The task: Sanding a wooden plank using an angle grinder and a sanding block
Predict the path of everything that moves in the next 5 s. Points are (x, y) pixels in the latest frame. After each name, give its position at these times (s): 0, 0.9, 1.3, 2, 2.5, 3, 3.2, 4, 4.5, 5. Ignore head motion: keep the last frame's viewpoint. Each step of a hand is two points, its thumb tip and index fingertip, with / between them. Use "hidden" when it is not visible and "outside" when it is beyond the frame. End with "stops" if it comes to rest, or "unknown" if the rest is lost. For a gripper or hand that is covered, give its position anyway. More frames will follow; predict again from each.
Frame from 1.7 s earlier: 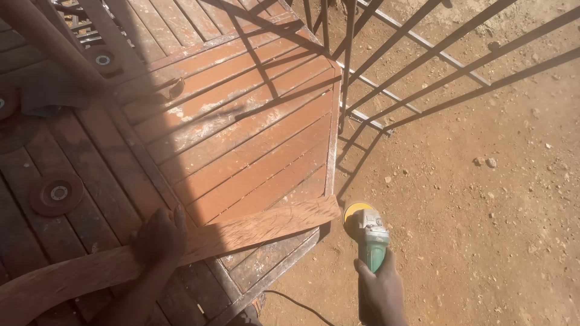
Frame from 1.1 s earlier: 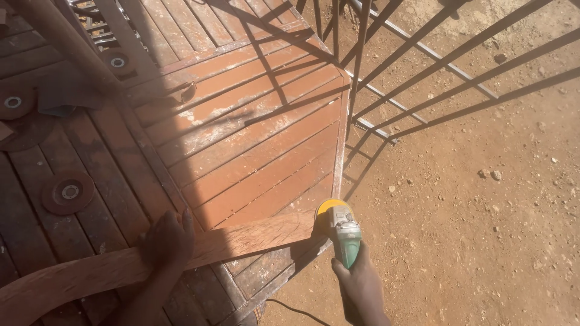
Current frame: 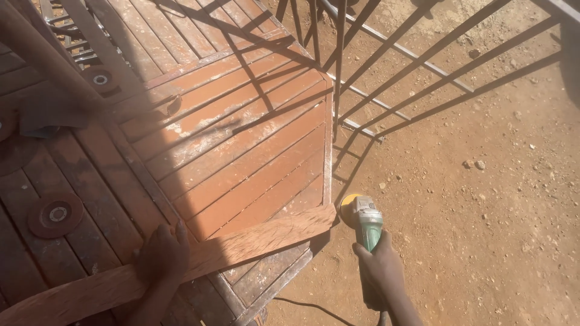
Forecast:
green angle grinder with yellow disc: (368, 230) (362, 224) (317, 244) (353, 245) (203, 288) (326, 268) (239, 288) (321, 261) (350, 253) (287, 267)
long curved wooden plank: (36, 310) (35, 312) (30, 312) outside outside outside outside outside outside outside
left hand: (179, 222)/(171, 236) (179, 224)/(172, 235) (178, 223)/(170, 235) (176, 225)/(170, 234) (103, 290)/(54, 282) (112, 288)/(73, 272) (114, 284)/(76, 274) (169, 284)/(132, 254) (192, 276)/(181, 248) (191, 277)/(180, 249)
right hand: (356, 246)/(374, 243) (351, 246)/(368, 239) (313, 273)/(330, 251) (339, 262)/(362, 252) outside/(223, 298) (310, 287)/(330, 282) (235, 322)/(248, 304) (308, 284)/(326, 276) (340, 274)/(359, 263) (288, 302)/(302, 268)

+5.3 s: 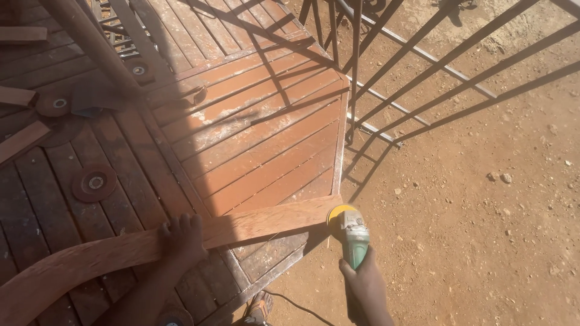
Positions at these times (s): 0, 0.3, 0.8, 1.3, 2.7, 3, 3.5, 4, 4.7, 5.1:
green angle grinder with yellow disc: (355, 241) (376, 238) (218, 240) (197, 253) (365, 225) (325, 235) (92, 293) (251, 272) (200, 269) (259, 252)
long curved wooden plank: (41, 281) (34, 288) (9, 312) (12, 308) (19, 303) (12, 301) (37, 288) (34, 291) (38, 292) (39, 290)
left hand: (203, 252)/(196, 225) (211, 251)/(199, 221) (71, 284)/(56, 254) (83, 288)/(62, 256) (113, 274)/(95, 244) (111, 271)/(95, 243) (62, 297)/(37, 265) (72, 294)/(41, 263) (73, 296)/(42, 265) (70, 295)/(39, 268)
right hand: (341, 261)/(361, 253) (360, 247)/(381, 247) (207, 270)/(226, 258) (186, 286)/(209, 272) (347, 235)/(371, 236) (305, 248)/(331, 247) outside/(113, 296) (230, 290)/(264, 285) (186, 298)/(207, 287) (240, 270)/(259, 268)

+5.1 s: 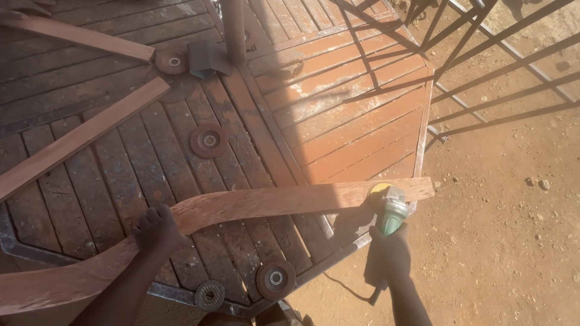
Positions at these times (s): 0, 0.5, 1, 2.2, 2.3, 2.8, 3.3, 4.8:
green angle grinder with yellow disc: (391, 219) (335, 207) (455, 204) (322, 224) (292, 222) (152, 248) (323, 207) (292, 222)
long curved wooden plank: (163, 230) (158, 231) (155, 232) (165, 234) (161, 235) (154, 245) (195, 232) (272, 214)
left hand: (186, 238)/(162, 211) (183, 241)/(160, 214) (183, 241)/(158, 216) (148, 274)/(131, 243) (148, 281)/(130, 244) (80, 297)/(73, 262) (127, 290)/(121, 258) (158, 293)/(139, 260)
right hand: (374, 232)/(389, 233) (334, 233)/(345, 218) (439, 210)/(457, 215) (302, 229)/(330, 239) (273, 237)/(296, 241) (156, 282)/(171, 254) (306, 223)/(331, 221) (282, 249)/(304, 239)

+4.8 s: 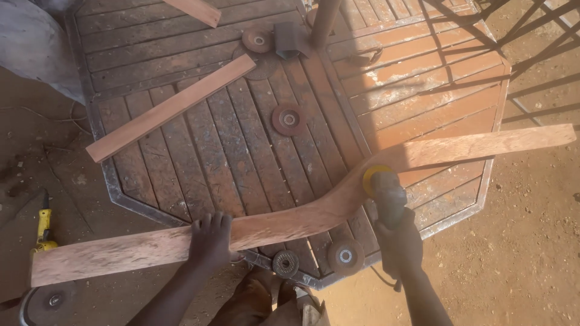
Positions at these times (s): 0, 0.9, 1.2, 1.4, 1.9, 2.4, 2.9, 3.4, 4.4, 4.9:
green angle grinder with yellow disc: (389, 201) (313, 268) (285, 273) (182, 275) (39, 288) (76, 293) outside outside outside outside
long curved wooden plank: (349, 195) (346, 209) (319, 225) (292, 233) (225, 227) (211, 221) (236, 222) (234, 239) (243, 206) (293, 185)
left hand: (239, 256)/(226, 223) (59, 236)/(62, 238) (44, 248)/(54, 247) (7, 250)/(62, 247) (12, 245)/(69, 250) (12, 246)/(61, 252) (44, 252)/(70, 233) (18, 246)/(50, 278) (29, 249)/(47, 255) (146, 214)/(159, 227)
right hand: (381, 225)/(397, 218) (296, 287)/(324, 274) (266, 293)/(290, 290) (164, 304)/(193, 291) outside/(58, 298) outside/(95, 303) outside outside outside outside

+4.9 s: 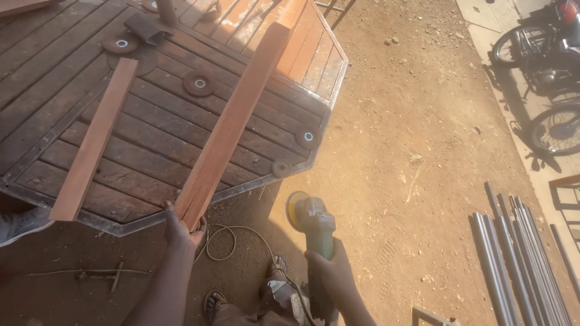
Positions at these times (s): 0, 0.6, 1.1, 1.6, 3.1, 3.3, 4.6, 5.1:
green angle grinder with yellow disc: (316, 235) (316, 153) (237, 154) (213, 182) (213, 202) (219, 197) (269, 96) (223, 204)
long curved wooden plank: (249, 86) (258, 68) (267, 57) stops
left hand: (166, 201)/(182, 211) (160, 219)/(181, 213) (187, 228)/(190, 226) (222, 219)/(249, 225) (240, 207)/(257, 213) (245, 200)/(262, 207) (287, 105)/(290, 115) (246, 204)/(257, 202)
right hand: (308, 254)/(316, 247) (319, 174)/(318, 172) (247, 177)/(251, 164) (224, 206)/(231, 187) (231, 221)/(235, 208) (236, 214)/(238, 199) (287, 121)/(287, 114) (252, 202)/(243, 196)

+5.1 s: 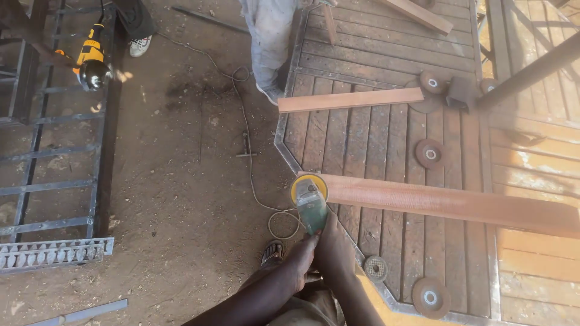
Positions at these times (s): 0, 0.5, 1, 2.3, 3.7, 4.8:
green angle grinder with yellow disc: (312, 208) (408, 211) (419, 218) (355, 196) (425, 210) (412, 206)
left hand: (318, 231)/(324, 243) (410, 239)/(406, 247) (417, 248)/(412, 261) (292, 179)/(292, 184) (293, 184)/(295, 193) (295, 188)/(296, 189)
right hand: (321, 235)/(325, 225) (395, 236)/(415, 239) (402, 247)/(423, 243) (352, 225)/(364, 213) (410, 234)/(435, 226) (402, 228)/(425, 219)

